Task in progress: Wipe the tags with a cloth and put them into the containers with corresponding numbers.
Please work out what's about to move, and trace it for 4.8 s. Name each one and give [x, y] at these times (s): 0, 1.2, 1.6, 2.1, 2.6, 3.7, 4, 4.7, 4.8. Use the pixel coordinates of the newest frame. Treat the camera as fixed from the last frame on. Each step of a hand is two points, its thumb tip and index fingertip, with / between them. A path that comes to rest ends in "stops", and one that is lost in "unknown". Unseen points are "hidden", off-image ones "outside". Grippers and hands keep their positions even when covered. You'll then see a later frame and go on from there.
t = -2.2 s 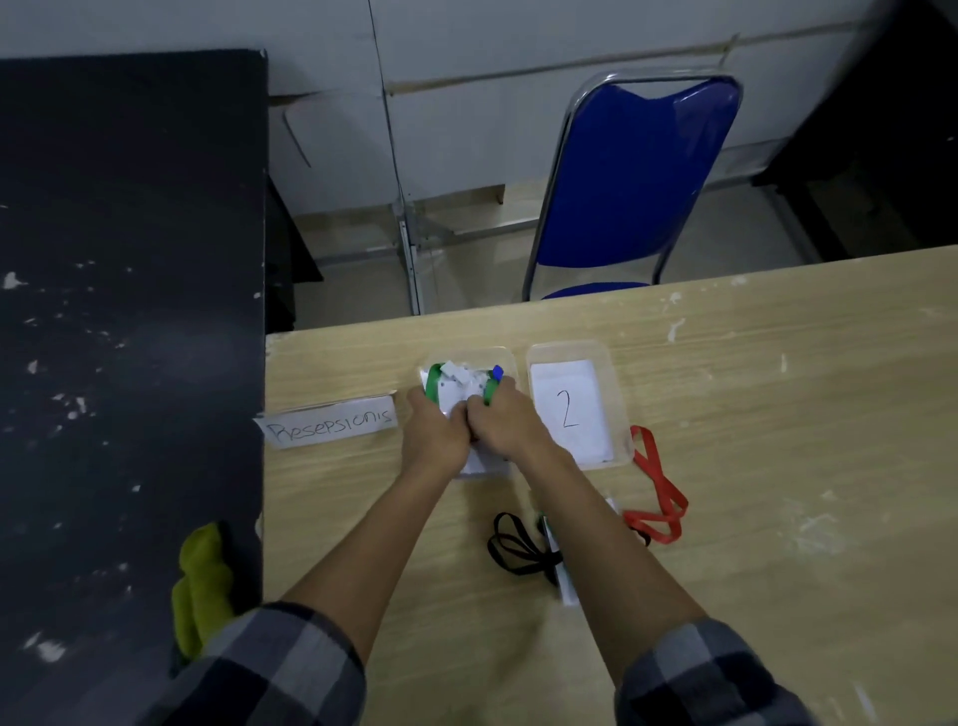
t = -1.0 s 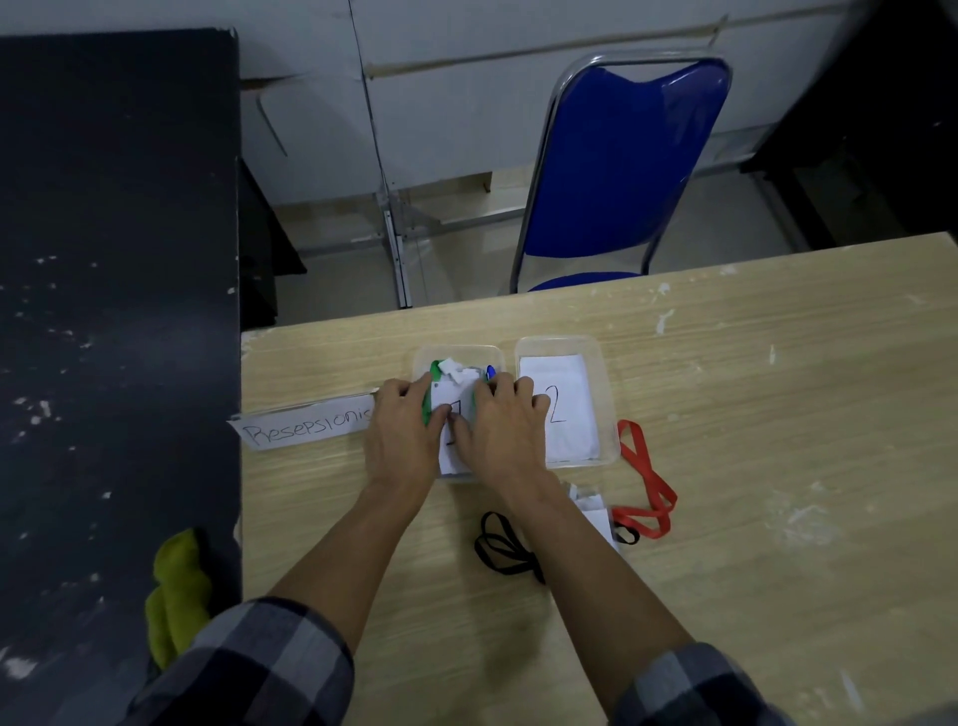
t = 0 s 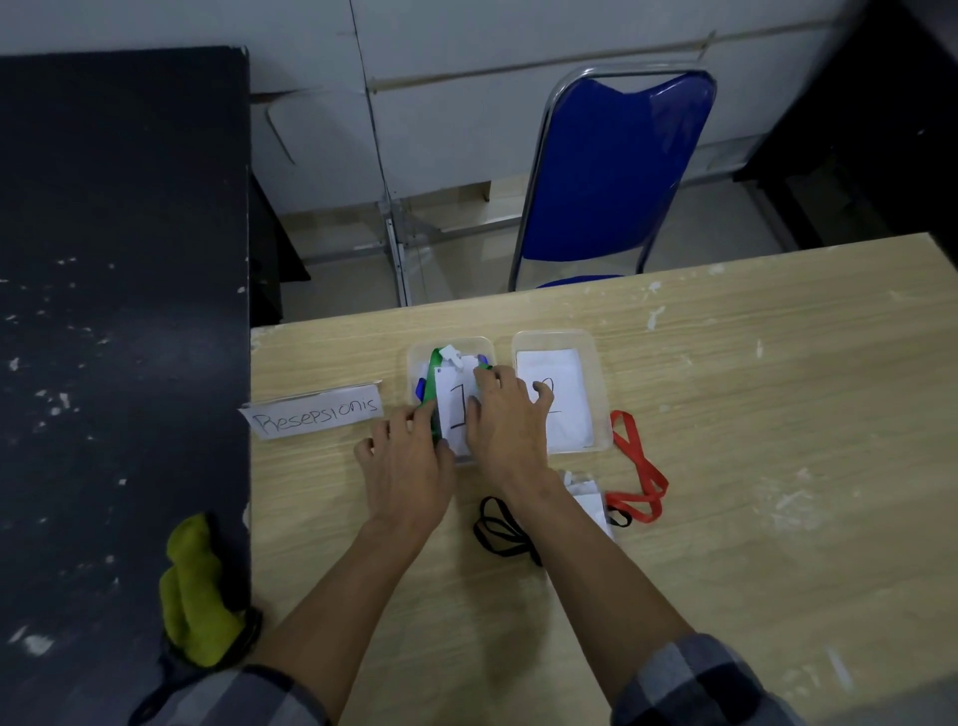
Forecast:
bunch of number 2 tags with red and black lanyards: [587, 506] [573, 507] [572, 539] [583, 478] [589, 340] [548, 398] [556, 407] [562, 412] [563, 411]
left hand: [436, 443]/[428, 408] [576, 529]/[560, 500] [557, 543]/[532, 506] [569, 473]/[540, 427] [575, 335]/[540, 309] [515, 400]/[518, 399] [537, 392]/[530, 403] [529, 425]/[545, 386] [527, 408]/[543, 376]
right hand: [478, 395]/[479, 371] [580, 512]/[593, 481] [592, 512]/[583, 502] [596, 449]/[581, 444] [600, 326]/[591, 323] [569, 386]/[570, 380] [584, 421]/[584, 417] [590, 401]/[596, 398] [591, 401]/[595, 398]

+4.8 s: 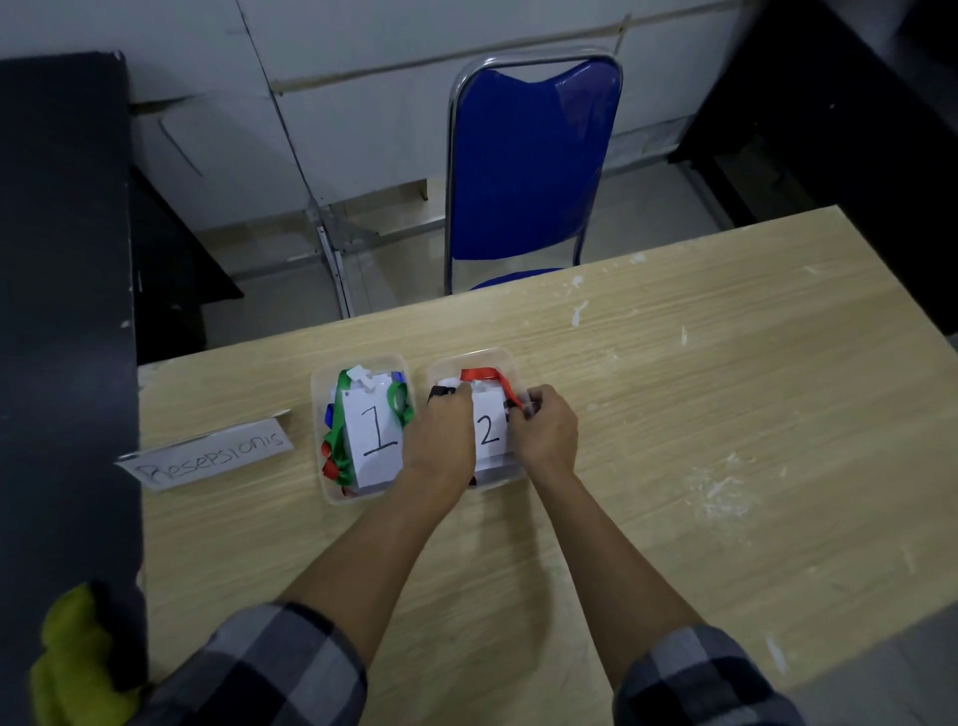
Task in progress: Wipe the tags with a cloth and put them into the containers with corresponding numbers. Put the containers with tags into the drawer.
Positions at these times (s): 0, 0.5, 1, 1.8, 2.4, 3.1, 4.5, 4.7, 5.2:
bunch of number 2 tags with red and black lanyards: [486, 422] [486, 421] [467, 422] [421, 371] stops
clear plastic container number 1: [365, 430] [365, 430] [365, 430] [339, 405] stops
clear plastic container number 2: [479, 418] [479, 416] [465, 419] [430, 375] [423, 370] stops
left hand: [444, 426]/[460, 388] [446, 452]/[454, 385] [425, 466]/[436, 410] [344, 474]/[352, 459] [334, 508]/[339, 483] [317, 696]/[342, 677] outside outside outside
right hand: [516, 408]/[520, 404] [523, 408]/[529, 386] [492, 419]/[513, 380] [415, 403]/[463, 347] [410, 425]/[418, 393] [400, 652]/[381, 645] outside outside outside

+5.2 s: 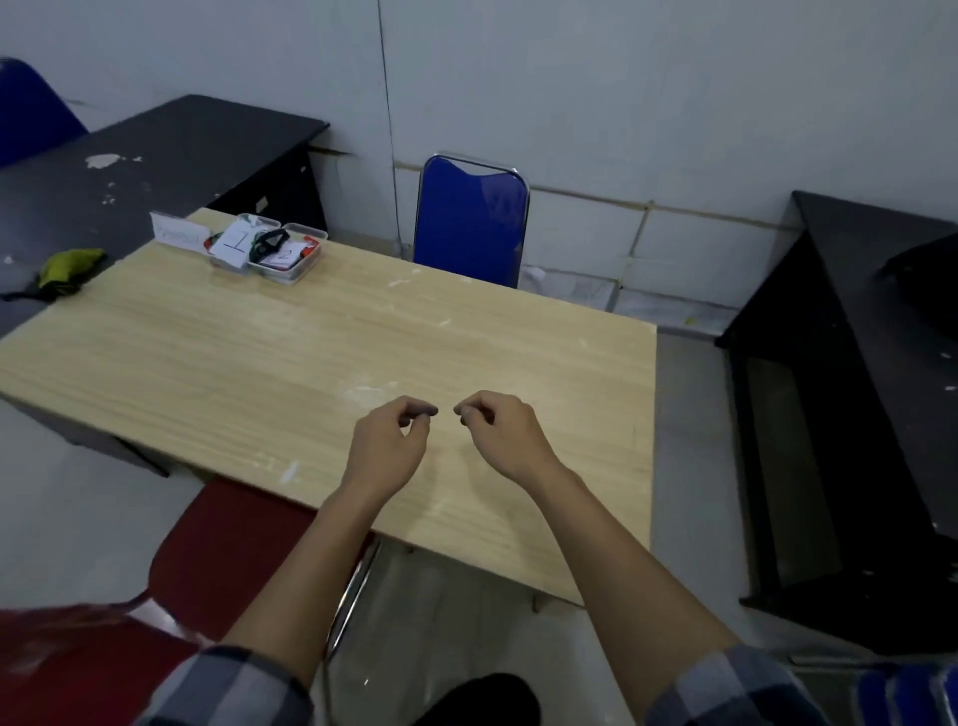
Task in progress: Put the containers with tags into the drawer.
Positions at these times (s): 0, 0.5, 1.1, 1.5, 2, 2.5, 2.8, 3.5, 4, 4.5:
white desk drawer: hidden hidden hidden hidden [283, 293] [283, 293] [283, 293] [283, 293] [282, 278] [288, 266]
left hand: [421, 414]/[436, 410] [534, 381]/[543, 375] [577, 305]/[583, 294] [576, 257]/[574, 251] [547, 178]/[542, 174] [504, 153]/[497, 150] [452, 152]/[446, 149] [339, 175]/[332, 180] [355, 231]/[340, 243] [357, 232]/[340, 244]
right hand: [463, 407]/[448, 417] [569, 347]/[557, 356] [592, 278]/[585, 288] [577, 219]/[568, 236] [542, 148]/[538, 164] [478, 129]/[480, 145] [418, 124]/[423, 137] [313, 166]/[314, 173] [288, 247]/[288, 255] [296, 248]/[300, 254]

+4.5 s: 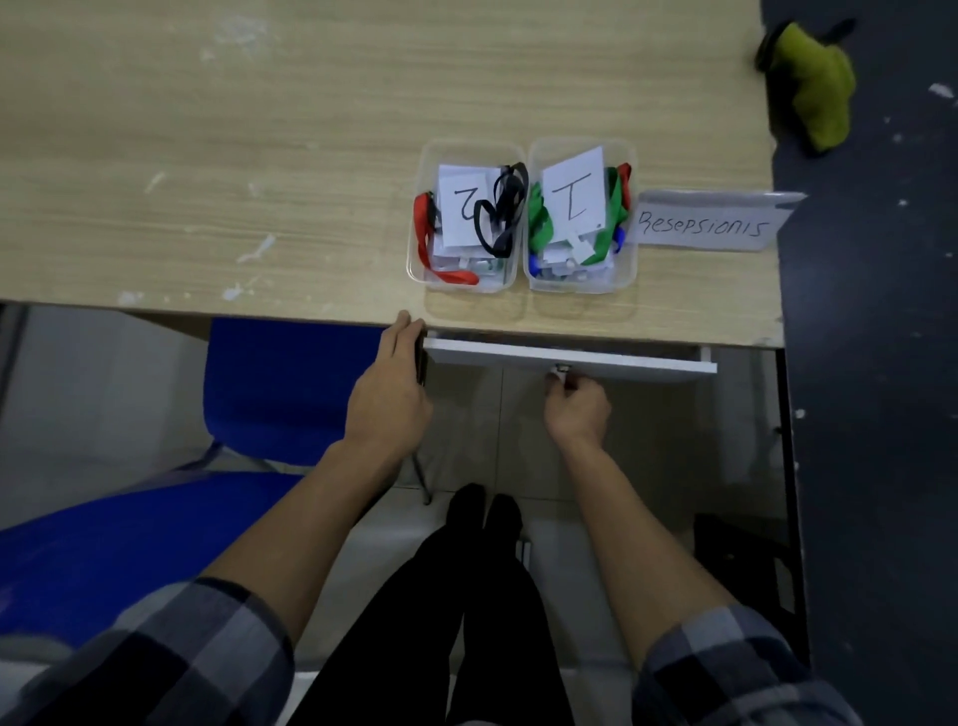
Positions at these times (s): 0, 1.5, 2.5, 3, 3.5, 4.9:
bunch of number 1 tags with green lanyards: [576, 207] [576, 207] [606, 411] [633, 374] [627, 364] [623, 359]
bunch of number 2 tags with red and black lanyards: [470, 217] [470, 217] [470, 217] [470, 217] [470, 217] [475, 415]
clear plastic container number 1: [581, 219] [581, 219] [609, 422] [633, 384] [626, 382] [629, 374]
clear plastic container number 2: [467, 219] [467, 219] [467, 219] [467, 219] [467, 219] [468, 421]
white desk drawer: [566, 358] [551, 409] stops
left hand: [406, 391]/[416, 324] [440, 383]/[424, 314] [502, 399]/[478, 322] [500, 405]/[477, 323] [490, 406]/[477, 323] [417, 474]/[439, 469]
right hand: [556, 373]/[555, 383] [593, 360]/[589, 363] [658, 488]/[633, 481] [655, 411]/[644, 416] [629, 410]/[646, 411] [583, 369]/[556, 316]

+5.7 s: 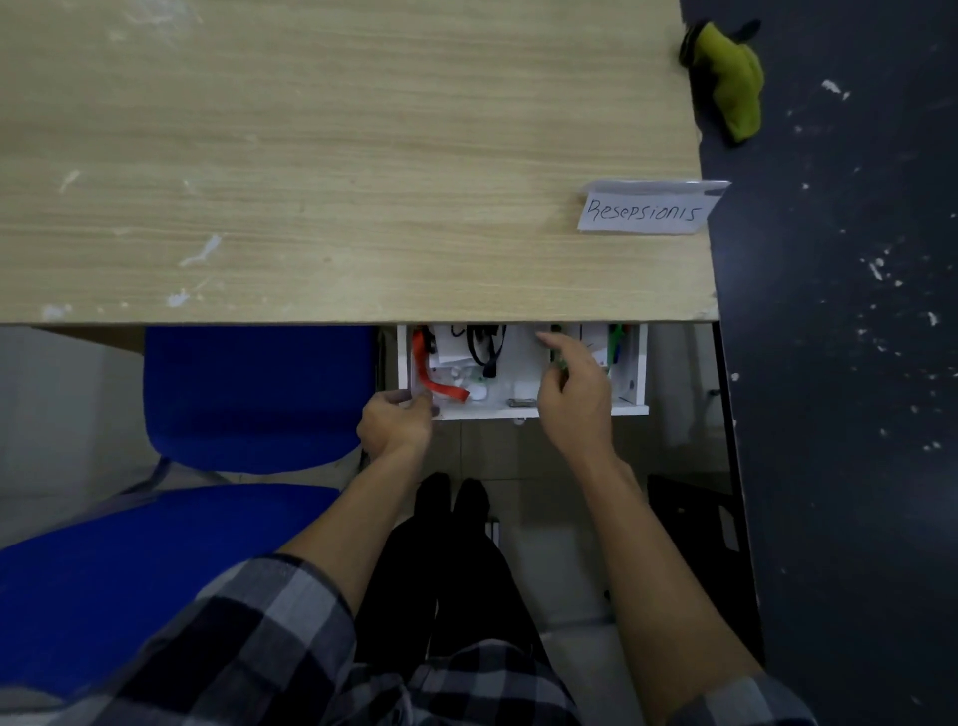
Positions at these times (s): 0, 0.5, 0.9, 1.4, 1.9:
white desk drawer: [519, 389] [526, 391] [526, 390] [531, 347] [523, 328]
left hand: [424, 387]/[409, 394] [417, 358]/[412, 318] [399, 355]/[409, 289] [404, 350]/[410, 291] [406, 361]/[409, 293]
right hand: [556, 369]/[540, 336] [515, 442]/[521, 428] [522, 429]/[512, 417] [531, 376]/[519, 374] [523, 338]/[516, 331]

